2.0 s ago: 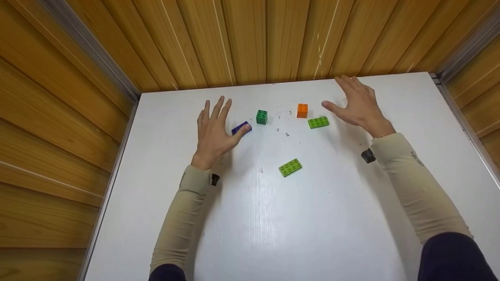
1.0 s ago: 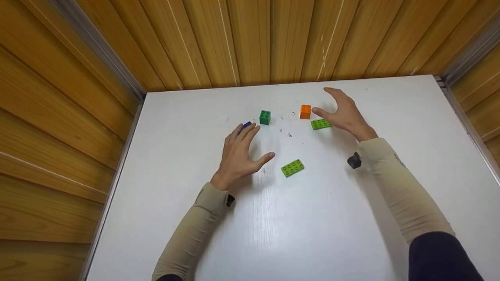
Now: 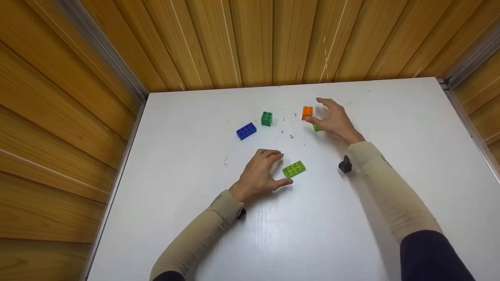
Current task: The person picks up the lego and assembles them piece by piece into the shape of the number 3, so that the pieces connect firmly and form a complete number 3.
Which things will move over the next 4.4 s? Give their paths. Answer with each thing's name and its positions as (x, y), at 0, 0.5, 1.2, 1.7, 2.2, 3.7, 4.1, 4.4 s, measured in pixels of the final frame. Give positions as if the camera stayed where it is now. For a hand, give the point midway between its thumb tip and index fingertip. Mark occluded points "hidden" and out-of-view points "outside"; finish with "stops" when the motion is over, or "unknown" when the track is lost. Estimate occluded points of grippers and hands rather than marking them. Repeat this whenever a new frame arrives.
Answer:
lime green flat lego plate: (294, 169) (294, 169) (294, 169) (294, 168) (291, 164) (287, 159) stops
orange square lego brick: (307, 112) (307, 112) (307, 113) (308, 113) (307, 110) (306, 117) (304, 124) (304, 128)
left hand: (291, 170) (293, 175) (293, 175) (291, 173) (289, 168) (285, 160) stops
right hand: (316, 111) (313, 113) (312, 115) (312, 115) (312, 113) (311, 120) (309, 126) (309, 130)

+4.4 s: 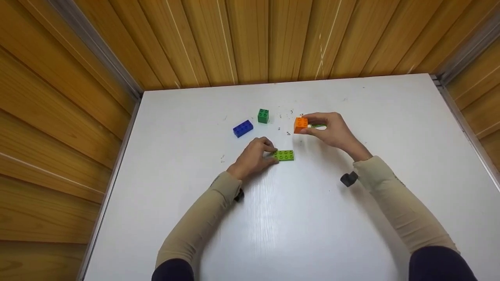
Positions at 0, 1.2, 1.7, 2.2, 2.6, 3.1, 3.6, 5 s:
orange square lego brick: (301, 125) (293, 138) (291, 144) (290, 148) stops
right hand: (305, 127) (298, 140) (295, 147) (294, 151) stops

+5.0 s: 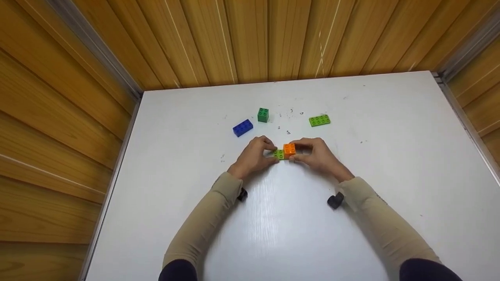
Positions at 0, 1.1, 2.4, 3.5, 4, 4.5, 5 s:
blue rectangular lego brick: (242, 127) (242, 127) (245, 127) (244, 126) (246, 129) (247, 131) (253, 134)

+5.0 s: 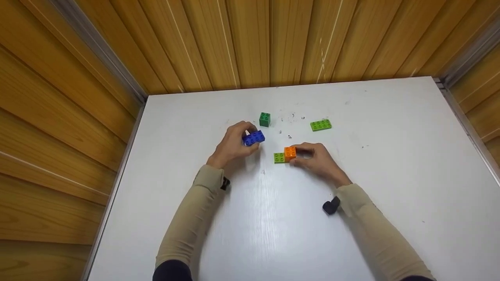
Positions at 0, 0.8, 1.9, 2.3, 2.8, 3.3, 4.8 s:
blue rectangular lego brick: (254, 138) (266, 140) (281, 143) (283, 146) (284, 148) stops
left hand: (262, 141) (276, 143) (290, 147) (292, 149) (294, 152) (294, 153) (295, 156)

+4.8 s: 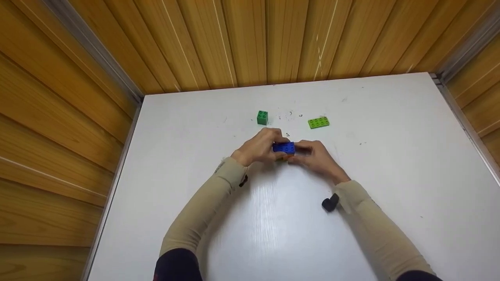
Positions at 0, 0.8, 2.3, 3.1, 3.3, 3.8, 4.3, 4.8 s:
left hand: (293, 154) (293, 153) (279, 124) (272, 117) (271, 117) (267, 120) stops

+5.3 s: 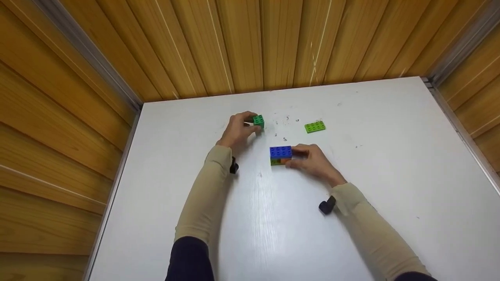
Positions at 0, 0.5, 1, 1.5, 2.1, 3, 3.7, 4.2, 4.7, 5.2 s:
dark green square lego brick: (259, 121) (264, 122) (268, 124) (273, 128) (281, 135) (286, 142) stops
left hand: (263, 125) (269, 126) (274, 128) (280, 134) (286, 139) (292, 147) (292, 149) stops

